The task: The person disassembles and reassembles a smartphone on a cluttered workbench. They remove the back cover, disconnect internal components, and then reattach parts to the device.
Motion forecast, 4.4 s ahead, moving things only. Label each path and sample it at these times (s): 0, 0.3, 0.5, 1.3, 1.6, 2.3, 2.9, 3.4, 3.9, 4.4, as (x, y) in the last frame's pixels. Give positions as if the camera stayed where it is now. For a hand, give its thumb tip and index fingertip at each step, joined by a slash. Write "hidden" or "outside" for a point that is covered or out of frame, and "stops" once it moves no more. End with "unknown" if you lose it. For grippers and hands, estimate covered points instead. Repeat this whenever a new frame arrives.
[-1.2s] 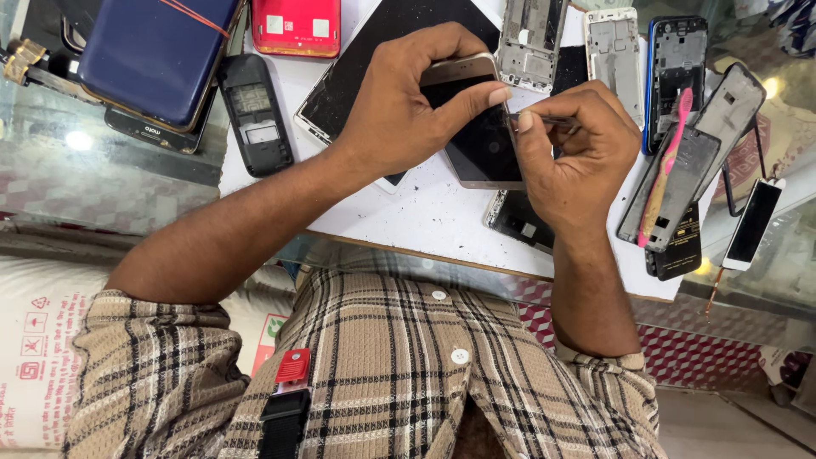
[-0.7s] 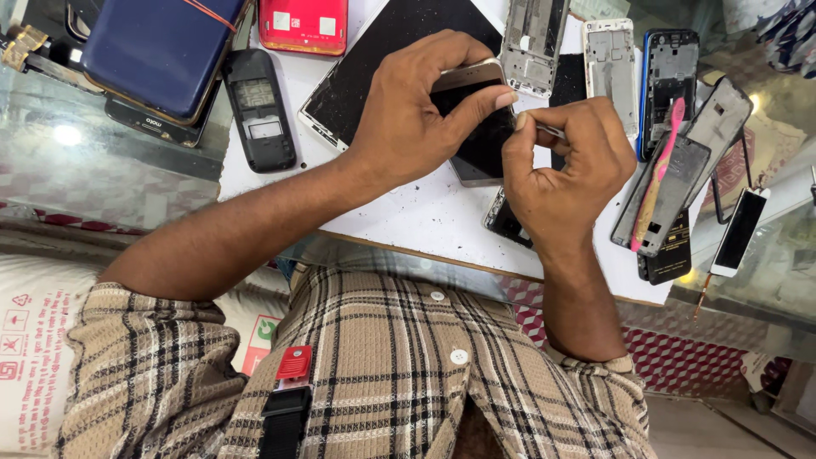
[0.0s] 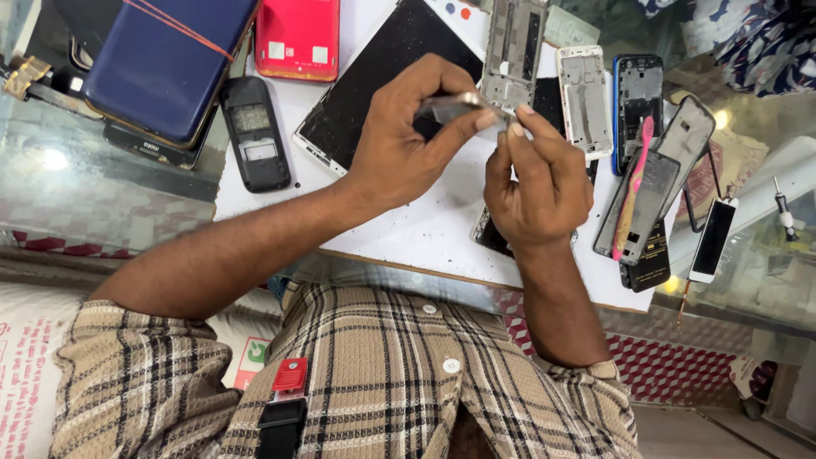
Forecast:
gold smartphone with exposed back: (464, 111) (508, 124) (497, 87) (531, 97) (529, 98) (455, 120) (459, 130) (475, 127) (437, 104) (442, 109)
thin metal pry tool: (509, 122) (530, 139) hidden hidden hidden (514, 158) hidden hidden (526, 125) (519, 155)
left hand: (489, 118)/(468, 106) (489, 155)/(489, 135) (488, 158)/(505, 152) (491, 186)/(505, 183) (492, 187)/(523, 179) (475, 116)/(496, 78) (487, 128)/(496, 105) (489, 123)/(477, 75) (465, 87)/(477, 72) (470, 96)/(483, 72)
right hand: (505, 128)/(513, 129) (525, 131)/(535, 137) (528, 132)/(542, 130) (549, 144)/(548, 121) (555, 149)/(557, 120) (512, 165)/(521, 134) (501, 173)/(497, 161) (506, 173)/(503, 171) (533, 124)/(532, 120) (506, 144)/(514, 140)

